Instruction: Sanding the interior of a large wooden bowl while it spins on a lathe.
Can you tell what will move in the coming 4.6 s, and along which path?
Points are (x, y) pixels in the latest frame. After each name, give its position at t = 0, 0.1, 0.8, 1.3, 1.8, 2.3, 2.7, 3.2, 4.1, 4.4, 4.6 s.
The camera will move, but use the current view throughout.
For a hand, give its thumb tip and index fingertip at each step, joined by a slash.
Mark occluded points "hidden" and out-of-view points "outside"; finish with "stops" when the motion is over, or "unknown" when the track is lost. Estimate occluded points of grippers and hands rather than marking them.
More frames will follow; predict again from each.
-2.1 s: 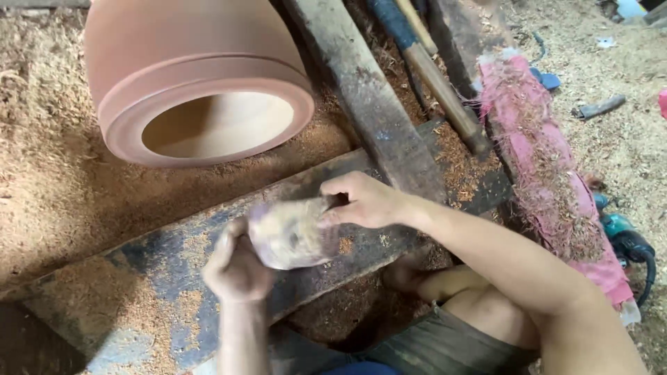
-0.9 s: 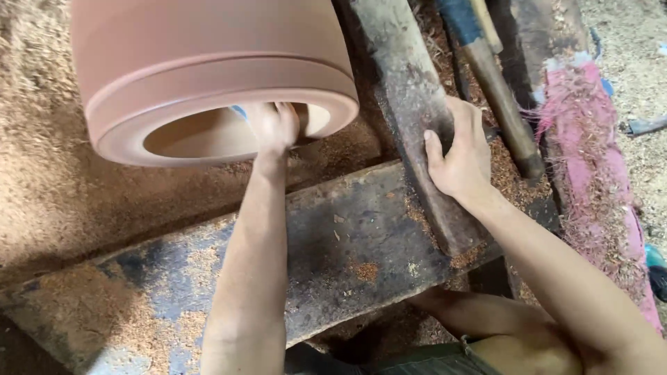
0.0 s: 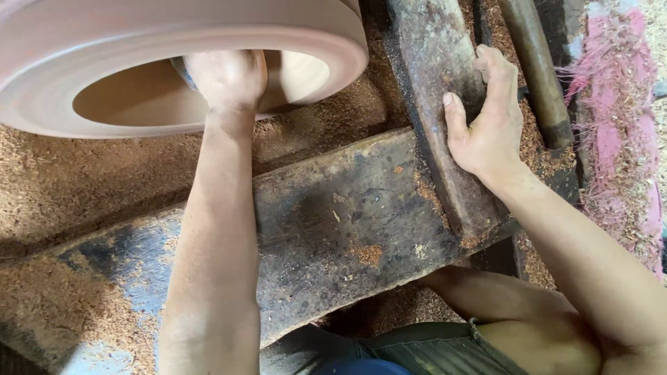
blue-backed sandpaper sheet: (182, 71) (177, 72) (158, 84) (160, 84) (183, 83) (159, 81) (147, 76) (152, 74) hidden hidden hidden
left hand: (240, 27)/(241, 22) (231, 32)/(238, 34) (225, 40)/(210, 40) (230, 61)/(209, 43) (246, 87)/(229, 51) (238, 66)/(217, 34) (229, 51)/(207, 35) (229, 34)/(213, 37) (200, 24)/(197, 17) (203, 29)/(201, 32) (207, 25)/(204, 36)

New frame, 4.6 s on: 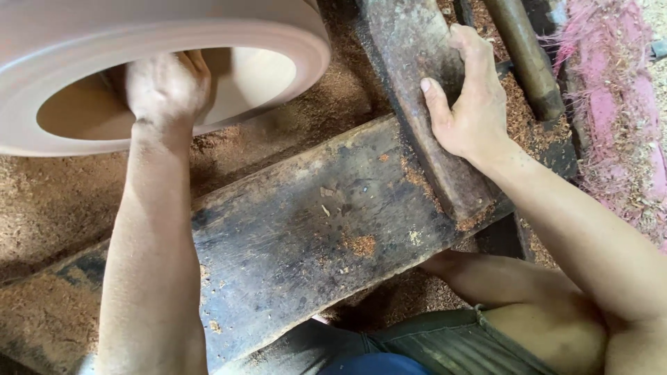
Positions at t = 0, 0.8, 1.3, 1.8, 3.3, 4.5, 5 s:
blue-backed sandpaper sheet: hidden (122, 81) (141, 80) (209, 102) hidden (230, 306) (216, 141)
left hand: (181, 41)/(181, 53) (203, 54)/(174, 27) (216, 79)/(180, 38) (248, 116)/(247, 102) (190, 40)/(197, 45) (247, 327)/(228, 313) (184, 323)/(162, 321)
right hand: (430, 84)/(458, 38) (433, 81)/(464, 34) (435, 82)/(463, 35) (440, 81)/(475, 28) (438, 84)/(470, 27) (257, 280)/(244, 255) (256, 156)/(209, 137)

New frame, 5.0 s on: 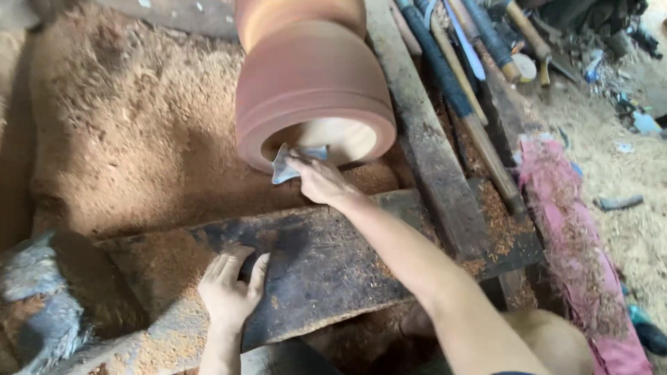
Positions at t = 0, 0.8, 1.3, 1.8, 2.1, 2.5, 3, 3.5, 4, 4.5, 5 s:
blue-backed sandpaper sheet: (296, 162) (296, 133) (295, 131) (294, 129) (294, 128) (293, 126) (293, 124) (285, 130) (299, 149) (314, 127) hidden
left hand: (266, 255)/(251, 251) (264, 250)/(247, 244) (266, 251)/(249, 246) (265, 253)/(248, 246) (265, 253)/(248, 247) (266, 254)/(249, 247) (267, 253)/(251, 245) (270, 253)/(252, 245) (330, 169)/(302, 142) (324, 123)/(304, 110) (303, 120)/(301, 118)
right hand: (319, 176)/(290, 161) (311, 130)/(303, 114) (308, 112)/(309, 103) (306, 125)/(303, 117) (313, 116)/(314, 104) (309, 109)/(311, 105) (309, 109)/(302, 104) (306, 132)/(291, 115) (299, 166)/(290, 149) (309, 142)/(302, 126) (306, 143)/(304, 133)

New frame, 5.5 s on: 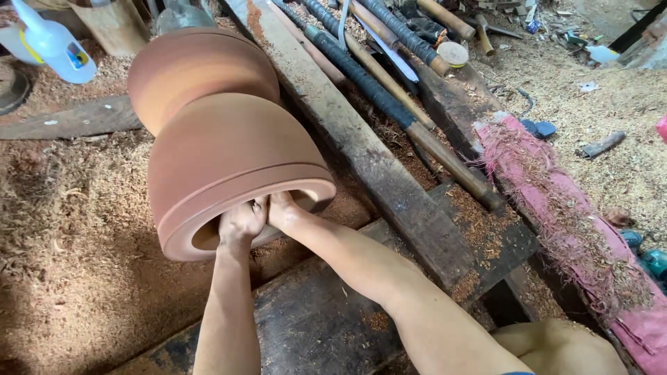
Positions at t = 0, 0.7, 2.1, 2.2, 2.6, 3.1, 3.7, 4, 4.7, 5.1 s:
blue-backed sandpaper sheet: hidden (256, 221) hidden hidden hidden (232, 192) (235, 211) (252, 216) (289, 208) (278, 205)
left hand: (263, 189)/(253, 180) (290, 219)/(264, 206) (249, 175)/(253, 178) (256, 173)/(255, 175) (267, 174)/(246, 169) (271, 182)/(245, 177) (278, 204)/(249, 193) (290, 207)/(261, 196) (338, 212)/(292, 191) (308, 193)/(290, 177)
right hand: (267, 199)/(270, 192) (259, 243)/(248, 226) (240, 189)/(239, 192) (240, 186)/(238, 190) (246, 192)/(247, 176) (250, 204)/(247, 186) (251, 232)/(239, 208) (267, 227)/(253, 209) (321, 223)/(303, 200) (322, 219)/(314, 203)

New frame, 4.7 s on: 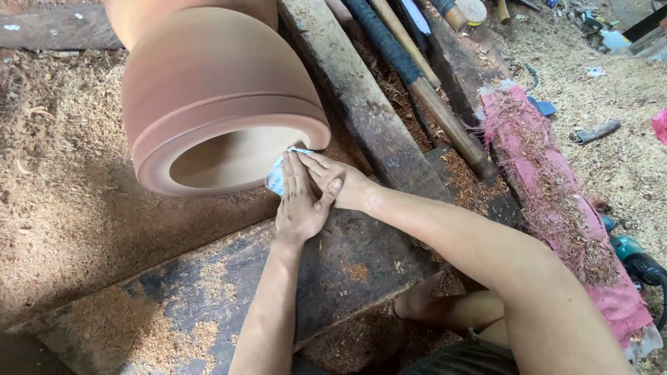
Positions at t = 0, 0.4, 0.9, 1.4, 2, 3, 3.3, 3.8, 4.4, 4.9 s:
blue-backed sandpaper sheet: (286, 172) (274, 168) (219, 151) hidden hidden hidden hidden hidden hidden hidden
left hand: (340, 182)/(290, 153) (309, 157)/(289, 138) (273, 133)/(248, 109) (258, 123)/(235, 130) (266, 121)/(229, 122) (277, 119)/(235, 109) (272, 120)/(234, 121) (278, 133)/(226, 113) (277, 129)/(226, 114) (274, 129)/(227, 114)
right hand: (320, 191)/(301, 165) (321, 187)/(313, 168) (415, 169)/(417, 149) (418, 163)/(417, 144) (419, 160)/(419, 140) stops

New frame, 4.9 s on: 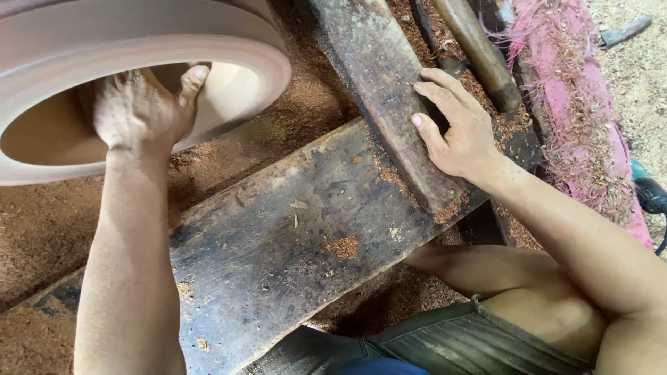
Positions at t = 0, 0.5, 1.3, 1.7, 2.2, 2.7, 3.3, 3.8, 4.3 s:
blue-backed sandpaper sheet: hidden hidden (95, 97) (113, 121) (172, 150) (183, 114) (164, 115) (147, 115) (197, 152)
left hand: (204, 72)/(129, 48) (208, 73)/(129, 50) (225, 106)/(130, 55) (237, 139)/(149, 90) (281, 160)/(202, 110) (244, 108)/(210, 60) (202, 62)/(200, 34) (241, 118)/(186, 70) (272, 163)/(232, 118)
right hand: (417, 116)/(420, 86) (416, 115)/(418, 85) (418, 111)/(417, 83) (419, 113)/(419, 84) (417, 118)/(419, 89) (409, 129)/(413, 98) (409, 130)/(413, 99) (419, 134)/(423, 102) (414, 140)/(417, 109)

